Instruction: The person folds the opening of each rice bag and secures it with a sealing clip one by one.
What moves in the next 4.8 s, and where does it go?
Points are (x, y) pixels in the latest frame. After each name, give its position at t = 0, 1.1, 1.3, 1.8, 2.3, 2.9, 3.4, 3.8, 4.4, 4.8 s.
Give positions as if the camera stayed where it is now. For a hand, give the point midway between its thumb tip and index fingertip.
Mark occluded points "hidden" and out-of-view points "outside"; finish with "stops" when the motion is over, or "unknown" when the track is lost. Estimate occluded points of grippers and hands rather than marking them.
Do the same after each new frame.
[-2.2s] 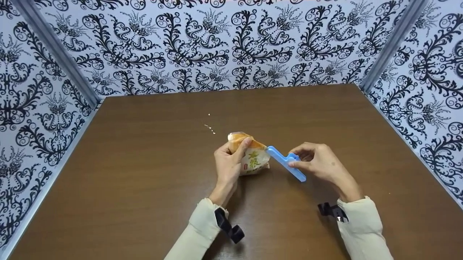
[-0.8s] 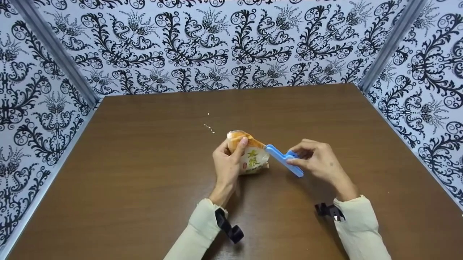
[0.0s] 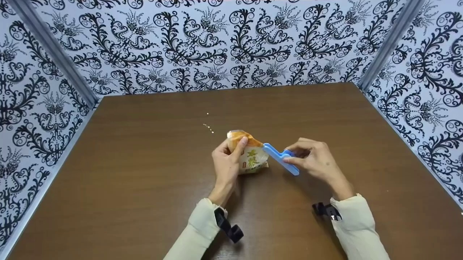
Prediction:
blue sealing clip: (282, 158) (279, 157) (280, 157) (279, 156) (279, 156) (277, 155) stops

